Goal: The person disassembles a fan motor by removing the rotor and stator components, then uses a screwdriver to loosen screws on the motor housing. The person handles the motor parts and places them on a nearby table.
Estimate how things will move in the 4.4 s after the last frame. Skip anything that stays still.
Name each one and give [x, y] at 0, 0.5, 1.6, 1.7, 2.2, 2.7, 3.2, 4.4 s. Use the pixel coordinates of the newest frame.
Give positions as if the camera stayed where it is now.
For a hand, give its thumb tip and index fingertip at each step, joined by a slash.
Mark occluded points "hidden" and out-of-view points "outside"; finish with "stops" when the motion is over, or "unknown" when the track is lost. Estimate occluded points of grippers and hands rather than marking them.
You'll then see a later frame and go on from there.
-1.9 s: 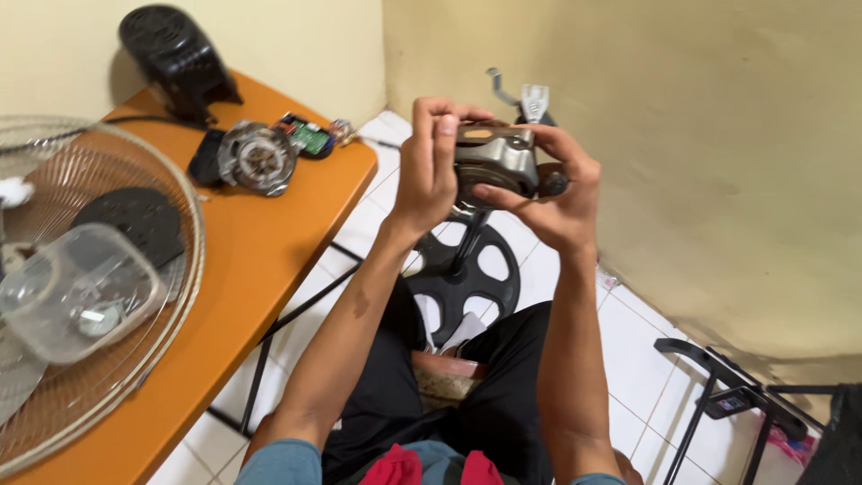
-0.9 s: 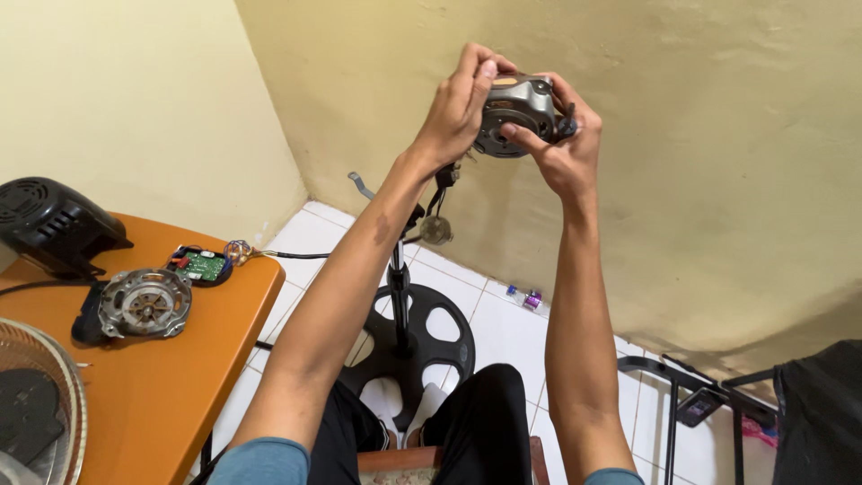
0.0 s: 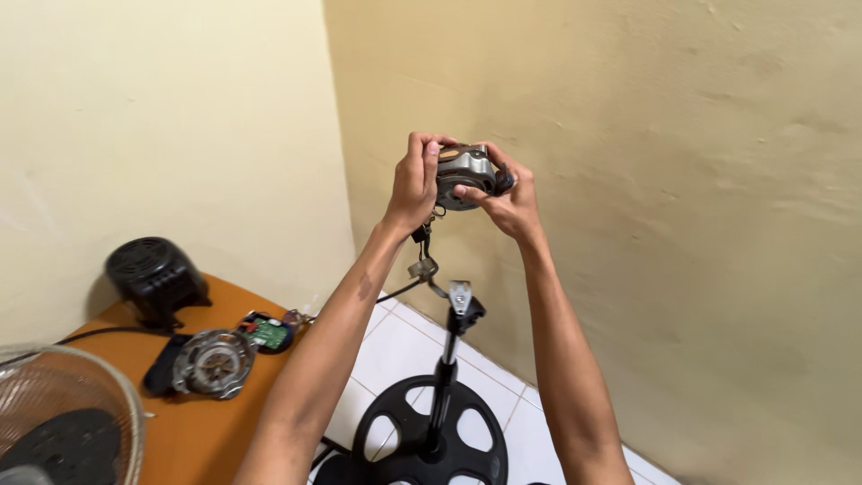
silver motor end cover: [463, 179] [363, 206] [222, 416] [226, 413] [179, 432] [182, 430] [192, 458] [222, 445]
copper-wound motor stator: [455, 152] [346, 180] [206, 396] [212, 392] [162, 413] [167, 408] [206, 413] [265, 413]
black-handled screwdriver: [504, 179] [408, 201] [271, 398] [273, 398] [228, 412] [228, 419] outside [306, 378]
left hand: [434, 142]/[440, 144] [317, 179]/[331, 173] [158, 409]/[177, 389] [145, 414]/[157, 400] outside [133, 477]/[143, 455] [177, 424]/[196, 413] [199, 426]/[209, 396]
right hand: [452, 189]/[464, 155] [354, 225]/[364, 174] [223, 433]/[234, 375] [226, 430]/[237, 374] [177, 446]/[185, 390] [172, 446]/[192, 387] [196, 453]/[168, 436] [273, 402]/[282, 414]

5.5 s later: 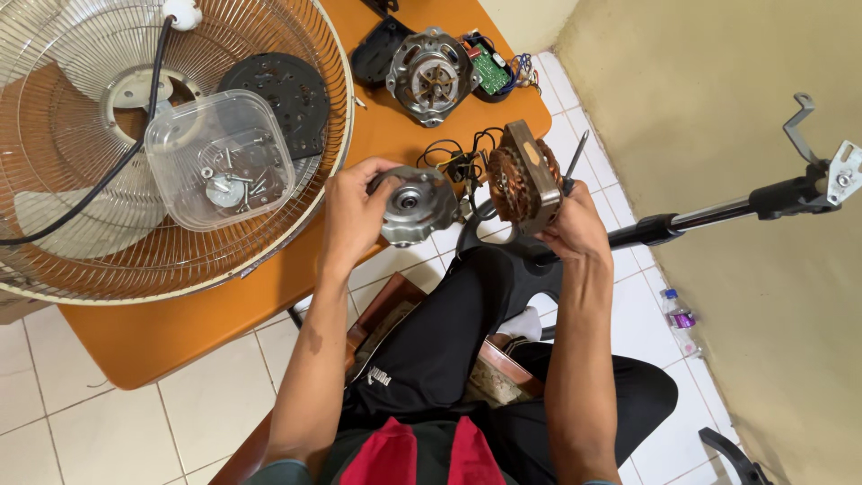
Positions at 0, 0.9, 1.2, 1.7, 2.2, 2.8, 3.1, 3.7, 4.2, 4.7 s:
silver motor end cover: [415, 206] [410, 200] [416, 203] [424, 191] [427, 188] [432, 188] [432, 188] [436, 188] [451, 177] [478, 137]
copper-wound motor stator: [523, 178] [508, 153] [503, 151] [515, 135] [518, 121] [539, 111] [525, 120] [483, 157] stops
black-handled screwdriver: [572, 168] [541, 145] [532, 139] [540, 136] [547, 134] [583, 137] [569, 146] [560, 156] [531, 184] [549, 153]
left hand: [396, 181]/[402, 168] [404, 185]/[409, 155] [406, 179]/[415, 151] [405, 155]/[412, 143] [408, 152]/[415, 141] [414, 152]/[420, 140] [416, 151]/[421, 140] [410, 160]/[427, 131] [417, 155]/[437, 130] [463, 161]/[454, 159]
right hand: [537, 195]/[538, 199] [513, 175]/[509, 181] [528, 174]/[517, 175] [509, 158]/[499, 174] [529, 153]/[521, 160] [561, 124]/[537, 158] [548, 135]/[524, 159] [546, 140]/[522, 166] [493, 205]/[499, 144] [516, 145]/[511, 137]

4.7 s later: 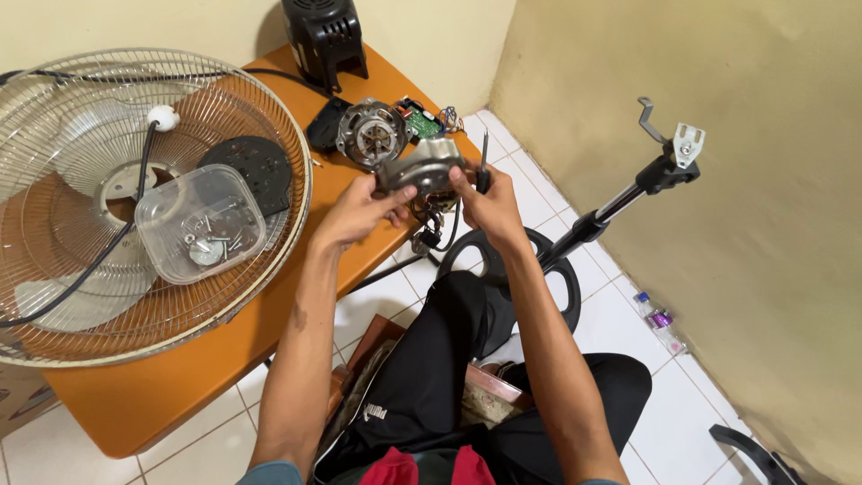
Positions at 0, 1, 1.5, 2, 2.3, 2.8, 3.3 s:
silver motor end cover: [423, 170] [383, 177] [381, 188] [381, 199] [380, 203] [371, 207] [370, 208]
black-handled screwdriver: [483, 171] [478, 187] [431, 207] [433, 214] [432, 211] [420, 182] [429, 159]
left hand: [413, 190]/[408, 192] [373, 195]/[390, 199] [387, 213]/[394, 217] [405, 239]/[382, 185] [407, 240]/[383, 180] [407, 229]/[369, 183] [400, 231]/[363, 183]
right hand: [454, 169]/[451, 165] [462, 192]/[476, 184] [433, 218]/[424, 195] [441, 223]/[431, 205] [436, 221]/[429, 201] [407, 192]/[412, 176] [413, 168]/[423, 152]

